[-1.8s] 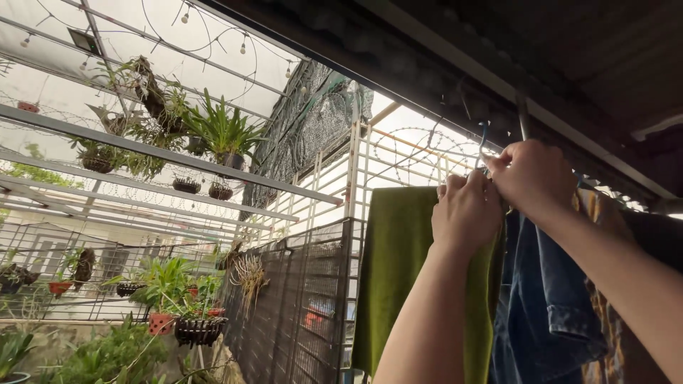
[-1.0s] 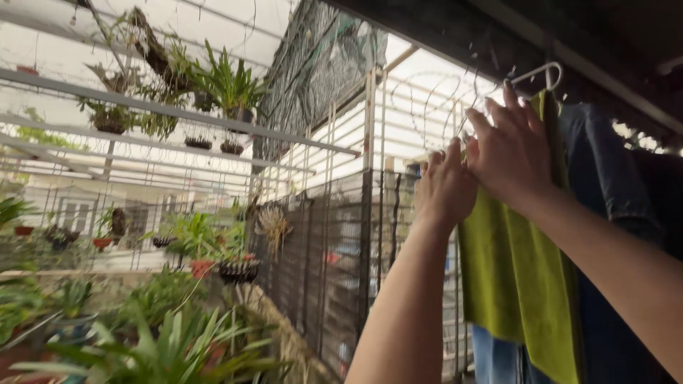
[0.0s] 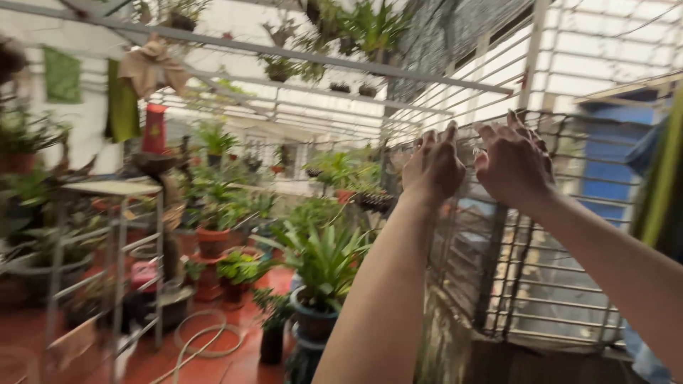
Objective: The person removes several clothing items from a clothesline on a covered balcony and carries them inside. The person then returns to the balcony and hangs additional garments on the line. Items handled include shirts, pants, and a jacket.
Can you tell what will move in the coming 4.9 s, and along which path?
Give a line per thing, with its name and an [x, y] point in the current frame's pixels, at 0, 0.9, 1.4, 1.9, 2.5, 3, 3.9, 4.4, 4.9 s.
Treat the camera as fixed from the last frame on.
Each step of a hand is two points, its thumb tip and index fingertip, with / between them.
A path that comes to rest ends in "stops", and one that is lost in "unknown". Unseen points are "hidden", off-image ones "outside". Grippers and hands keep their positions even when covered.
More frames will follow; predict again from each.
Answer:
left hand: [450, 163]/[453, 130] [177, 80]/[183, 95] outside outside outside outside [30, 9]/outside outside outside
right hand: [477, 154]/[477, 130] [225, 106]/[237, 76] [13, 56]/[52, 37] outside/[2, 35] outside/[0, 9] outside outside outside outside

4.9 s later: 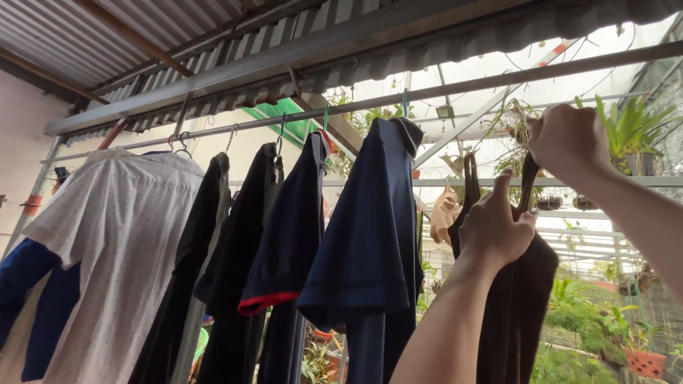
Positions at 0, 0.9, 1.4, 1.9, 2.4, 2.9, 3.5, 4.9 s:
brown tank top on a wire hanger: [510, 304] [624, 372] outside outside hidden hidden hidden hidden
left hand: [531, 212]/[510, 169] [493, 226]/[463, 197] [577, 273]/[548, 229] outside outside unknown
right hand: [535, 119]/[548, 150] [667, 181]/[658, 198] outside outside unknown

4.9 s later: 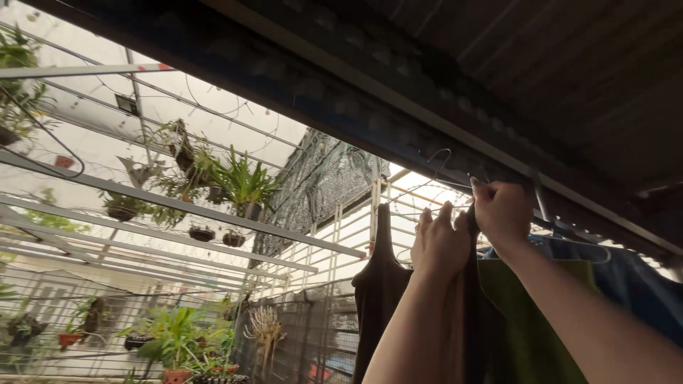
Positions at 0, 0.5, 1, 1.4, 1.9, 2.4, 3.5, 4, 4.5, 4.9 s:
brown tank top on a wire hanger: [427, 325] [430, 333] outside outside hidden hidden hidden hidden hidden hidden
left hand: [463, 212]/[448, 205] [444, 226]/[432, 227] [437, 270]/[421, 242] [344, 283]/[331, 265] [185, 279]/[182, 259] outside unknown
right hand: [476, 191]/[475, 200] [448, 200]/[452, 210] [434, 240]/[454, 203] [353, 278]/[368, 240] [202, 263]/[239, 248] outside unknown

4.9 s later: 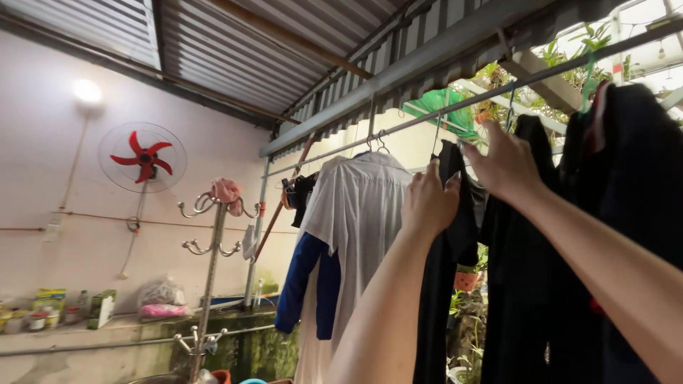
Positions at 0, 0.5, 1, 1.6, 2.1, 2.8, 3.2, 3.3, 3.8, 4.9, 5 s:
black T-shirt on a hanger: [441, 267] [451, 232] [457, 232] [424, 224] [413, 218] [419, 199] stops
bunch of white shirts and a white-and-blue jacket on hangers: [352, 251] [352, 251] [352, 251] [352, 251] [352, 251] [347, 214] [332, 206] [337, 208] [365, 209] stops
left hand: [455, 180]/[437, 164] [475, 165]/[450, 139] [469, 167]/[462, 150] [428, 167]/[437, 165] [400, 180]/[409, 171] [362, 157]/[358, 146] [366, 170]/[354, 153] [370, 173]/[369, 161] [397, 190]/[400, 165] [394, 190]/[399, 176] [394, 192]/[398, 175]
right hand: [459, 144]/[481, 123] [454, 121]/[483, 101] [454, 135]/[476, 122] [411, 153]/[433, 148] [407, 146]/[420, 146] [387, 151]/[399, 152] [364, 145]/[393, 148] [370, 147]/[395, 152] [407, 145]/[430, 156] [408, 170]/[414, 164] [408, 170]/[423, 159]

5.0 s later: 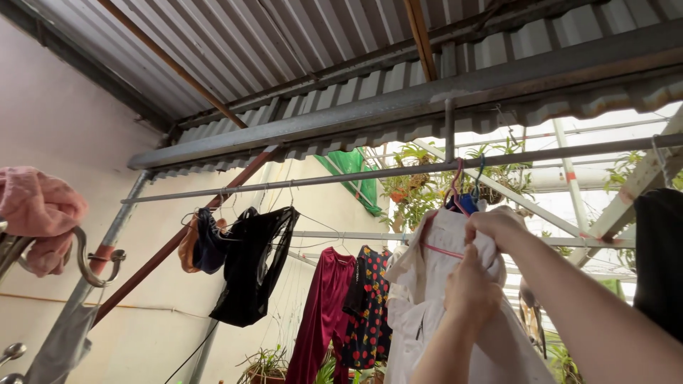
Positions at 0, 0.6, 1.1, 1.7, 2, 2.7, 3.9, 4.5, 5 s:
bunch of white shirts and a white-and-blue jacket on hangers: [454, 315] [480, 315] [518, 310] [534, 320] [583, 363] outside hidden hidden hidden
left hand: [487, 286]/[477, 251] [521, 300]/[502, 241] [572, 295]/[547, 235] [605, 300]/[556, 243] [539, 229]/[503, 232] [488, 265]/[474, 258] unknown
right hand: [471, 244]/[486, 230] [503, 239]/[524, 229] [547, 231]/[566, 228] [559, 239]/[582, 235] [579, 277]/[598, 243] outside/[577, 368] unknown

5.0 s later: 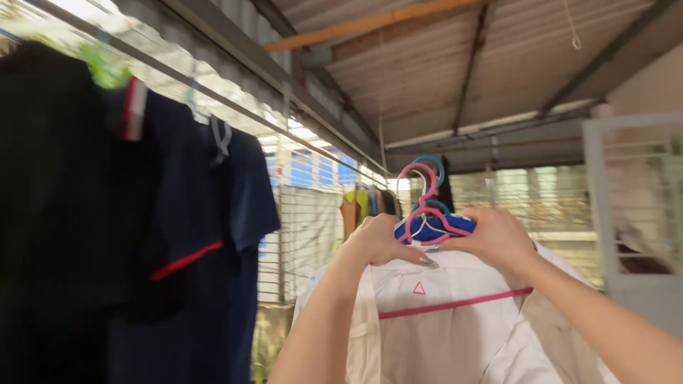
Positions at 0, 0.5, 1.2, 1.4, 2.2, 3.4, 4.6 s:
bunch of white shirts and a white-and-blue jacket on hangers: [448, 331] [468, 314] [524, 291] [533, 289] [602, 279] [623, 284] [619, 282]
left hand: [428, 267]/[406, 242] [458, 255]/[442, 232] [513, 240]/[501, 219] [524, 238]/[512, 219] [592, 233]/[585, 220] [611, 232]/[603, 219] [611, 229]/[604, 216]
right hand: [436, 248]/[471, 239] [470, 244]/[501, 239] [529, 234]/[551, 227] [542, 230]/[567, 227] [617, 226]/[642, 225] [634, 222]/[658, 222] [637, 220]/[656, 220]

